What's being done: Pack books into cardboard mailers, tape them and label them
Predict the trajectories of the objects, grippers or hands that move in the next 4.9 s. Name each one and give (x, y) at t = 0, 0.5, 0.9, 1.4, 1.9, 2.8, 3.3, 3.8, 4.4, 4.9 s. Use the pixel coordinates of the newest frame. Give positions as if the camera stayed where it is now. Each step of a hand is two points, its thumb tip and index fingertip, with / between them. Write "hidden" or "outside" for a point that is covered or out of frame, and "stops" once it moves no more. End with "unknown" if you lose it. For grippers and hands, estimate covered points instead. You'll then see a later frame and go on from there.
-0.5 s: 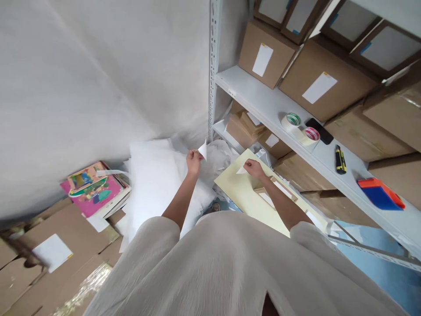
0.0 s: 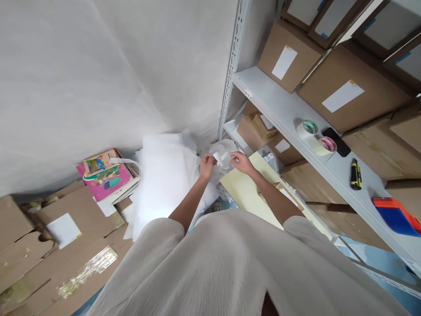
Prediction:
white adhesive label: (228, 158) (247, 166) (282, 181) (287, 197) (281, 196) (282, 196) (282, 197) (301, 207) (341, 287) outside
small taped cardboard mailer: (284, 197) (284, 197) (284, 197) (284, 197) (284, 197) (284, 198) (285, 198) (304, 209) (347, 292) outside
left hand: (212, 153)/(212, 158) (246, 160)/(244, 163) (272, 177)/(268, 172) (279, 190)/(281, 184) (274, 189)/(279, 183) (272, 203)/(281, 191) (274, 193)/(275, 181) (289, 205)/(295, 193) (328, 266)/(341, 262) outside
right hand: (229, 159)/(228, 156) (252, 168)/(251, 169) (295, 185)/(292, 189) (297, 206)/(292, 209) (289, 205)/(287, 206) (280, 203)/(288, 196) (288, 212)/(292, 207) (306, 225)/(313, 217) (340, 311)/outside outside

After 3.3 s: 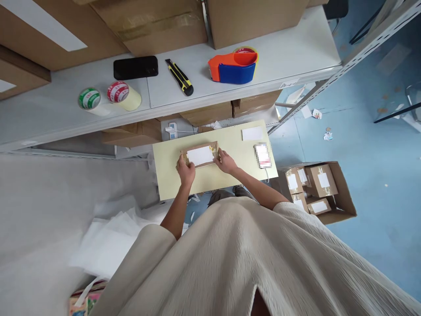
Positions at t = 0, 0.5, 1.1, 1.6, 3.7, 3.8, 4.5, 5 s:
white adhesive label: (200, 155) (212, 148) (275, 167) (310, 202) hidden hidden hidden (321, 194)
small taped cardboard mailer: (200, 155) (211, 148) (276, 168) (311, 203) (319, 193) (316, 191) (320, 192) (322, 193)
left hand: (191, 163)/(182, 153) (202, 159)/(195, 146) (257, 167)/(260, 152) (291, 195)/(305, 184) (310, 195)/(316, 192) (307, 191)/(310, 182) (307, 193)/(313, 185) (310, 195)/(317, 189)
right hand: (215, 159)/(218, 148) (229, 153)/(230, 138) (287, 181)/(300, 170) (311, 218)/(320, 212) (324, 196)/(324, 196) (323, 195)/(323, 195) unknown

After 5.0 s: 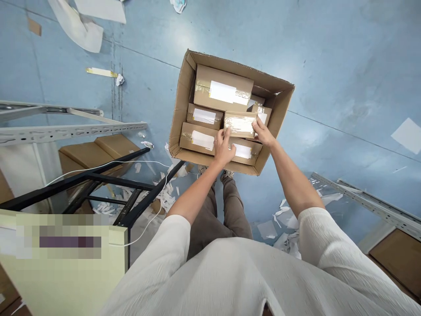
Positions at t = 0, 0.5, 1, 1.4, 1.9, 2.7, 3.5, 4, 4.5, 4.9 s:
left hand: (234, 144)/(231, 126) (228, 146)/(230, 130) (226, 145)/(227, 129) (214, 169)/(214, 150) (179, 224)/(176, 196) outside/(133, 311) outside outside outside outside
right hand: (254, 122)/(252, 114) (244, 130)/(250, 121) (239, 146)/(239, 131) (247, 166)/(248, 157) (247, 191)/(245, 177) (146, 279)/(137, 268) outside outside outside outside

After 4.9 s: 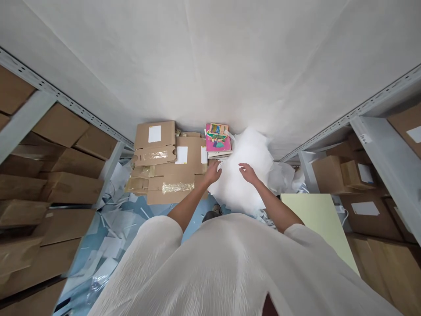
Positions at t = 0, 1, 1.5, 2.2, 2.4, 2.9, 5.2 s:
small orange picture book: (218, 132) (216, 130) (216, 144) (217, 152) (226, 153) (285, 182) (328, 254)
left hand: (221, 169)/(222, 162) (208, 154)/(207, 144) (211, 153)/(211, 146) (215, 159)/(212, 155) (224, 160)/(220, 155) (272, 187)/(275, 180) (310, 248)/(317, 247)
right hand: (240, 168)/(237, 165) (215, 148)/(212, 138) (224, 156)/(221, 150) (225, 158)/(224, 153) (233, 160)/(233, 154) (287, 190)/(291, 184) (326, 258)/(319, 255)

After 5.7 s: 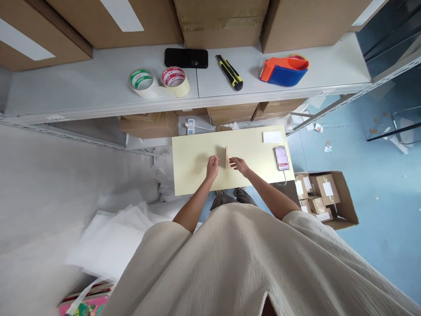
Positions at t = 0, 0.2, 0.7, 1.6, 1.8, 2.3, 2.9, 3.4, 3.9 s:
small orange picture book: (227, 158) (220, 158) (218, 159) (215, 158) (209, 157) (205, 156) (182, 148) stops
left hand: (216, 157)/(218, 156) (212, 160)/(214, 158) (216, 168)/(216, 163) (206, 160)/(207, 157) (201, 162)/(203, 160) (203, 179)/(207, 167) (192, 172)/(187, 157) (192, 171)/(187, 157) (201, 167)/(196, 153)
right hand: (229, 157)/(228, 161) (227, 162)/(226, 163) (223, 164)/(224, 161) (219, 162)/(219, 162) (218, 166)/(217, 165) (218, 176)/(210, 164) (197, 167)/(190, 157) (204, 168)/(196, 155) (240, 133)/(240, 118)

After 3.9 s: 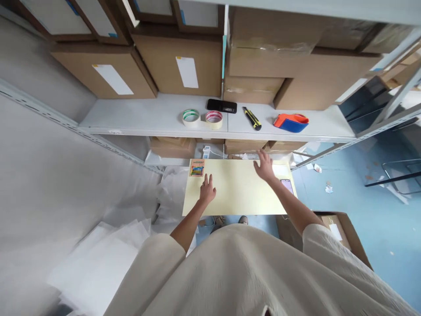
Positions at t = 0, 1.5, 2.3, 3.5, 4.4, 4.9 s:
orange and blue tape dispenser: (291, 123) (275, 187) (279, 191) stops
white foam wrapping sheet: hidden hidden hidden (141, 277) (177, 245) (226, 207)
left hand: (214, 188)/(212, 175) (251, 204)/(249, 193) (235, 212)/(231, 201) (162, 294)/(152, 283) (180, 252)/(173, 240) (226, 213)/(224, 203)
right hand: (255, 162)/(255, 150) (275, 195)/(274, 194) (251, 193)/(252, 193) (169, 264)/(168, 262) (204, 224)/(197, 224) (249, 197)/(241, 190)

